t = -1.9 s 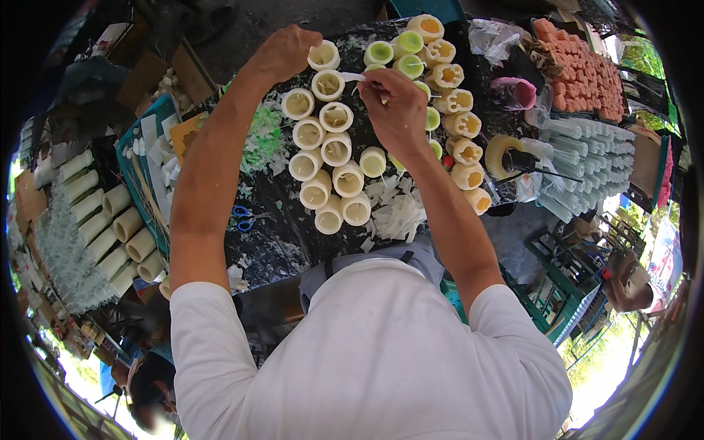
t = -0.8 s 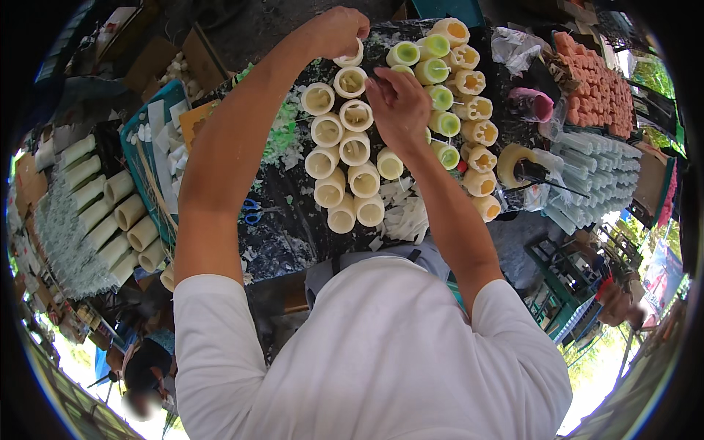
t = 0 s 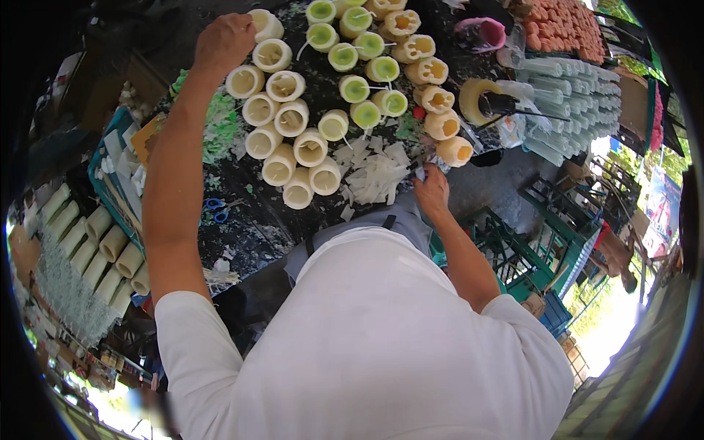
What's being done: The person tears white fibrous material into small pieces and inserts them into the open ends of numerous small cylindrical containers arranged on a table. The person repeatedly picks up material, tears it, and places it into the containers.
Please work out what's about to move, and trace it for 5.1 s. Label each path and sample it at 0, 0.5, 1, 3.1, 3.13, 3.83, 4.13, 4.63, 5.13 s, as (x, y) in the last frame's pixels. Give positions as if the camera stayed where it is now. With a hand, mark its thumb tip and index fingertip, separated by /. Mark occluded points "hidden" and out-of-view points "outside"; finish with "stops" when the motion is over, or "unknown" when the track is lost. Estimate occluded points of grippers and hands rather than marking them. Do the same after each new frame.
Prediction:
white wax strip: (420, 174) (399, 155) (260, 24) (273, 23) (271, 24) hidden hidden hidden hidden
left hand: (251, 25)/(246, 23) (250, 30)/(249, 25) (244, 28)/(249, 21) (267, 13)/(271, 3) (268, 13)/(273, 2) (271, 17)/(272, 5) (270, 12)/outside stops
right hand: (413, 178)/(424, 168) (398, 156)/(398, 150) (269, 23)/(267, 21) (277, 32)/(272, 16) (274, 31)/(268, 18) (264, 34)/(267, 29) (264, 32)/(269, 28) (270, 27)/(271, 22) (274, 23)/(272, 21)

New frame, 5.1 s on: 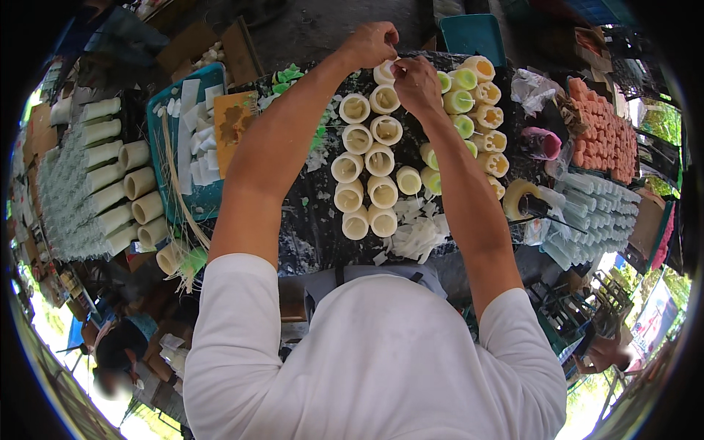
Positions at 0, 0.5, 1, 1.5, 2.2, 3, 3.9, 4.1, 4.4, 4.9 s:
white wax piece: hidden hidden hidden hidden (438, 214) (412, 252) (379, 246) (379, 212) (391, 167) (363, 211)
left hand: (394, 56)/(393, 42) (380, 57)/(379, 43) (379, 66)/(378, 56) (377, 64)/(377, 61) (379, 56)/(385, 43) (410, 264)/(412, 247) (377, 251)/(372, 244) (374, 218)/(368, 209) (359, 168)/(355, 163) (364, 214)/(371, 182)
right hand: (394, 68)/(391, 65) (398, 74)/(398, 70) (401, 66)/(399, 59) (472, 215)/(474, 210) (436, 221)/(447, 217) (422, 252)/(421, 243) (383, 250)/(381, 242) (386, 220)/(385, 212) (395, 169)/(397, 170) (383, 210)/(376, 196)

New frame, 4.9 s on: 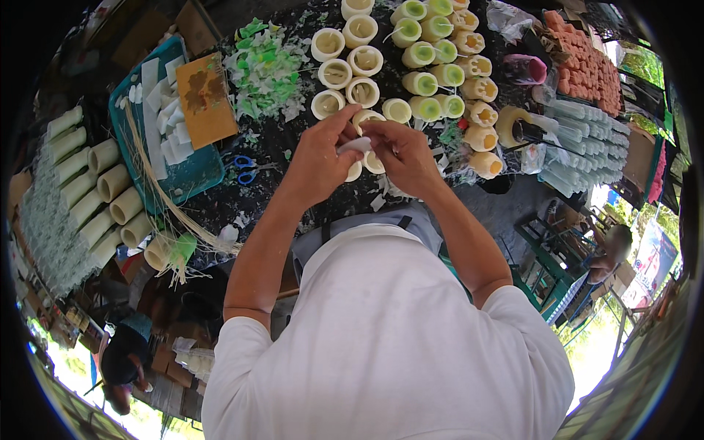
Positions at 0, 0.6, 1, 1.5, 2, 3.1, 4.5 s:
white wax piece: (354, 145) (387, 140) (366, 96) hidden hidden hidden hidden
left hand: (355, 149)/(358, 112) (348, 87)/(351, 86) (362, 77)/(363, 77) (366, 82)/(368, 79) (365, 81)/(368, 78) (351, 210)/(348, 201) (376, 183)/(375, 174)
right hand: (375, 141)/(366, 128) (396, 151)/(392, 141) (373, 104)/(374, 99) (361, 98)/(360, 96) (362, 99)/(363, 99) (441, 152)/(447, 146) (415, 138)/(422, 130)

